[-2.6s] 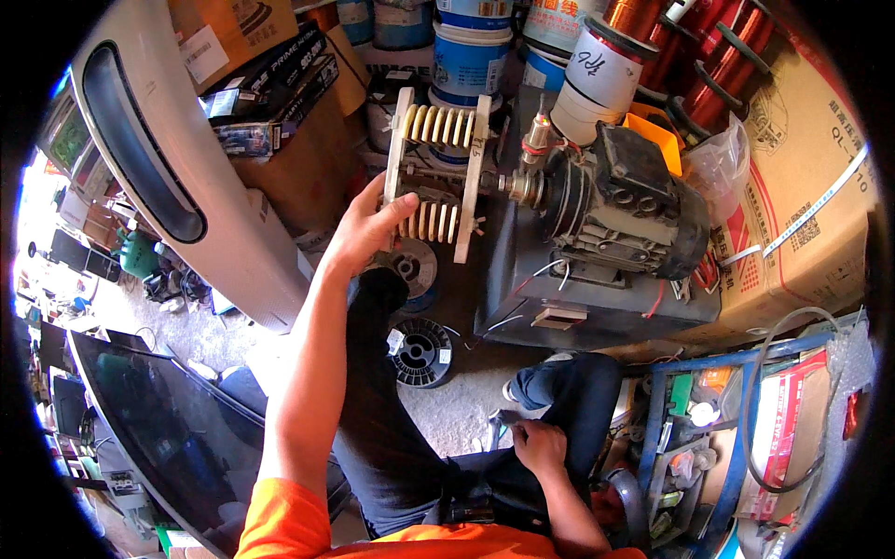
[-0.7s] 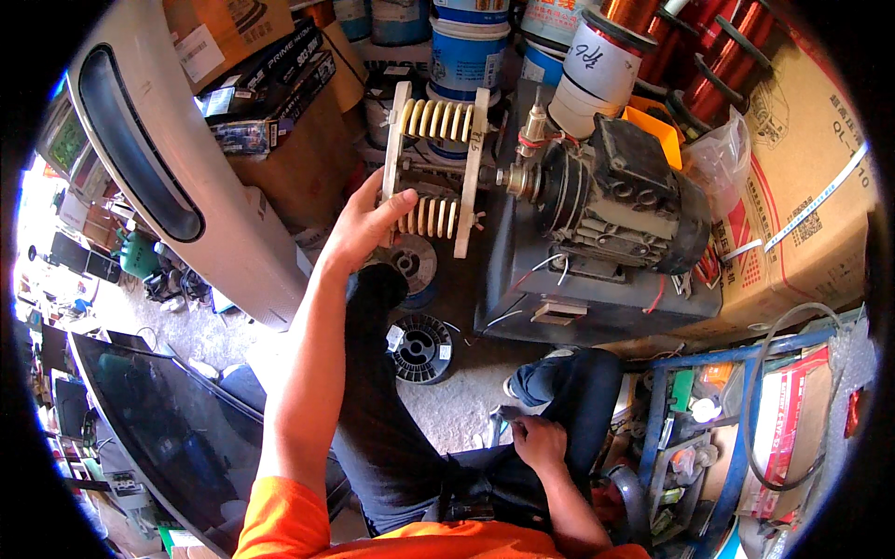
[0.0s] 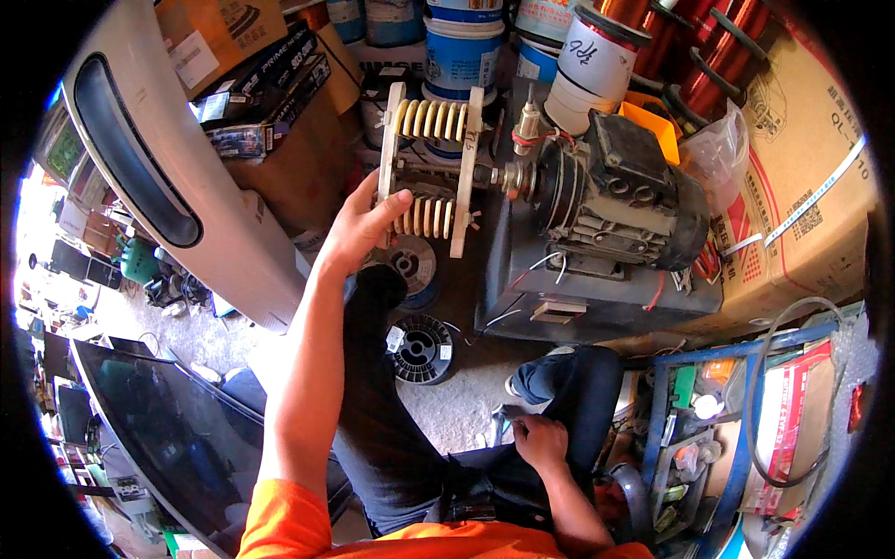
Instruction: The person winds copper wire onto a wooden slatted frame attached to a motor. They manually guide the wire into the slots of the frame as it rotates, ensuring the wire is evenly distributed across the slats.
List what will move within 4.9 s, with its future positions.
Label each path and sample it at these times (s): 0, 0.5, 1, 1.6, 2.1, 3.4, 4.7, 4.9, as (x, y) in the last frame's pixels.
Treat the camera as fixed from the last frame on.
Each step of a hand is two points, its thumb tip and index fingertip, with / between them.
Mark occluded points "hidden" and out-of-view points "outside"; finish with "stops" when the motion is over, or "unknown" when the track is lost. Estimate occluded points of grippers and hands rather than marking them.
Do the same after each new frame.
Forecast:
left hand: (406, 192)/(403, 175) (406, 192)/(402, 170) (406, 192)/(402, 171) (406, 192)/(404, 170) (406, 193)/(402, 173) (399, 164)/(405, 186) (393, 183)/(415, 165) (394, 181)/(422, 172)
right hand: (516, 426)/(520, 420) (516, 426)/(521, 420) (517, 425)/(521, 418) (515, 425)/(520, 421) (517, 426)/(523, 420) (511, 228)/(505, 211) (470, 348)/(478, 322) (457, 377)/(459, 357)

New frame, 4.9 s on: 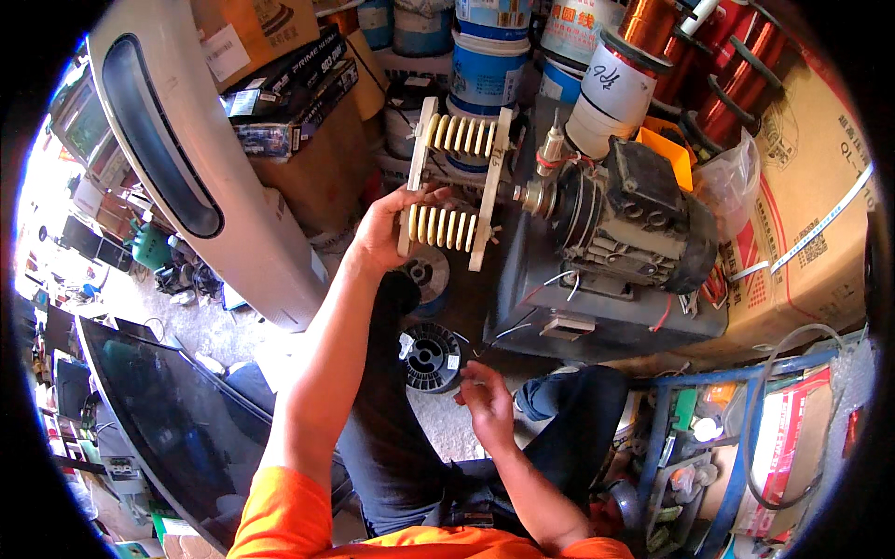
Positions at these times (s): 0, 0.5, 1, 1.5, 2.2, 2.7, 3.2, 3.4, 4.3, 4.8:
slatted coil winding frame: (454, 182) (454, 182) (470, 178) (476, 176) (457, 178) stops
left hand: (416, 191)/(443, 184) (423, 189)/(432, 170) (442, 186)/(436, 151) (446, 190)/(439, 151) (437, 184)/(431, 155) (435, 178)/(428, 154) (454, 199)/(426, 155) (452, 200)/(428, 154) (451, 198)/(428, 154) (423, 193)/(425, 161)
right hand: (464, 386)/(467, 366) (472, 341)/(473, 322) (473, 156)/(482, 121) (475, 150)/(482, 121) (467, 149)/(473, 107) (474, 148)/(476, 134) (472, 150)/(474, 132) (475, 146)/(472, 132) (467, 153)/(480, 132) (466, 154)/(474, 129)

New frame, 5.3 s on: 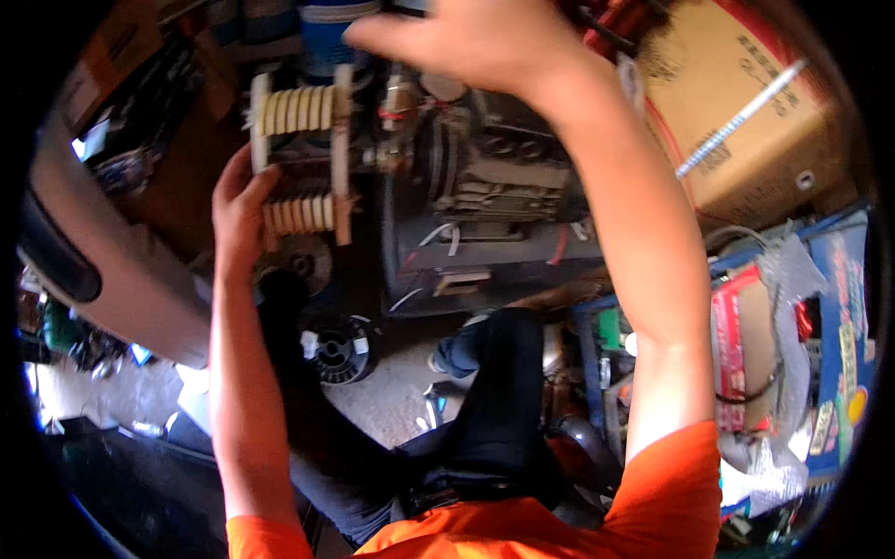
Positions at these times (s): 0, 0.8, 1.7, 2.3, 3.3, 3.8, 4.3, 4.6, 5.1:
slatted coil winding frame: (301, 159) (300, 158) (332, 148) (333, 145) (333, 147) (331, 149) (330, 148) (327, 148) (324, 155)
silver open-end wrench: hidden hidden (336, 169) (283, 180) (327, 151) (282, 177) (280, 166) (275, 167) (558, 112)
left hand: (267, 168)/(261, 141) (271, 171)/(272, 151) (276, 149)/(306, 163) (276, 148)/(300, 164) (279, 146)/(300, 163) (279, 146)/(301, 166) (281, 146)/(300, 171) (280, 147)/(299, 172) (267, 153)/(289, 171)
right hand: (368, 31)/outside (580, 204)/(588, 191) (363, 180)/(360, 168) (290, 205)/(296, 189) (340, 159)/(340, 154) (300, 202)/(305, 199) (297, 182)/(306, 175) (293, 176)/(301, 171) (570, 141)/(566, 144)

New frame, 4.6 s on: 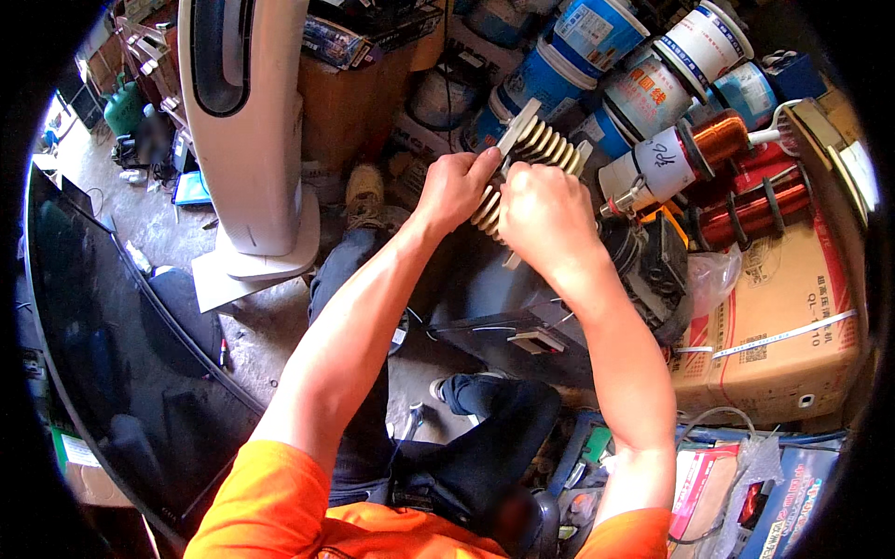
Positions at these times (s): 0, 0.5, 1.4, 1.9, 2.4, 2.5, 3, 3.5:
slatted coil winding frame: (526, 179) (518, 181) (498, 173) (503, 176) (510, 174) (515, 167) (514, 180) (515, 179)
silver open-end wrench: (505, 169) (706, 277) hidden hidden hidden hidden hidden hidden
left hand: (496, 150)/(484, 176) (485, 146)/(477, 169) (438, 169)/(440, 177) (437, 170)/(440, 181) (445, 160)/(438, 162) (441, 144)/(439, 151) (446, 165)/(451, 175) (444, 164)/(450, 171)
right hand: (518, 188)/(520, 188) (704, 298)/(697, 297) (651, 354)/(645, 352) (530, 227)/(510, 243) (529, 245)/(507, 256) (542, 244)/(518, 246) (541, 231)/(526, 234) (540, 232)/(525, 235)

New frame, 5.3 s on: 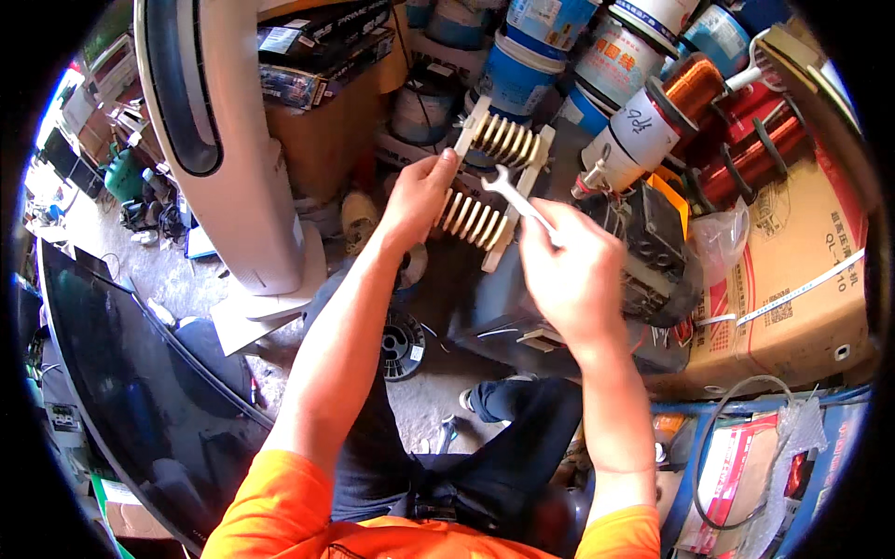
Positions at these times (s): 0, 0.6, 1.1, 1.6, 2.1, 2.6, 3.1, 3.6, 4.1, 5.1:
slatted coil winding frame: (488, 180) (487, 177) (494, 187) (488, 179) (487, 181) (492, 180) (490, 185) (470, 179) (464, 177) (484, 183)
silver open-end wrench: (522, 204) (462, 171) (465, 165) (468, 160) (476, 171) (596, 228) (670, 272) (713, 302) hidden hidden
left hand: (448, 152)/(458, 171) (457, 149)/(464, 175) (453, 150)/(460, 169) (450, 149)/(456, 166) (452, 148)/(459, 168) (452, 146)/(460, 165) (454, 157)/(457, 171) (442, 148)/(441, 161) (439, 144)/(435, 154) (436, 180)/(445, 167)
right hand: (534, 220)/(540, 203) (469, 185)/(478, 189) (463, 176)/(460, 172) (475, 139)/(490, 132) (489, 162)/(501, 160) (454, 173)/(470, 177) (458, 172)/(462, 176) (717, 323)/(721, 308) (655, 329)/(659, 325) (554, 320)/(559, 321)

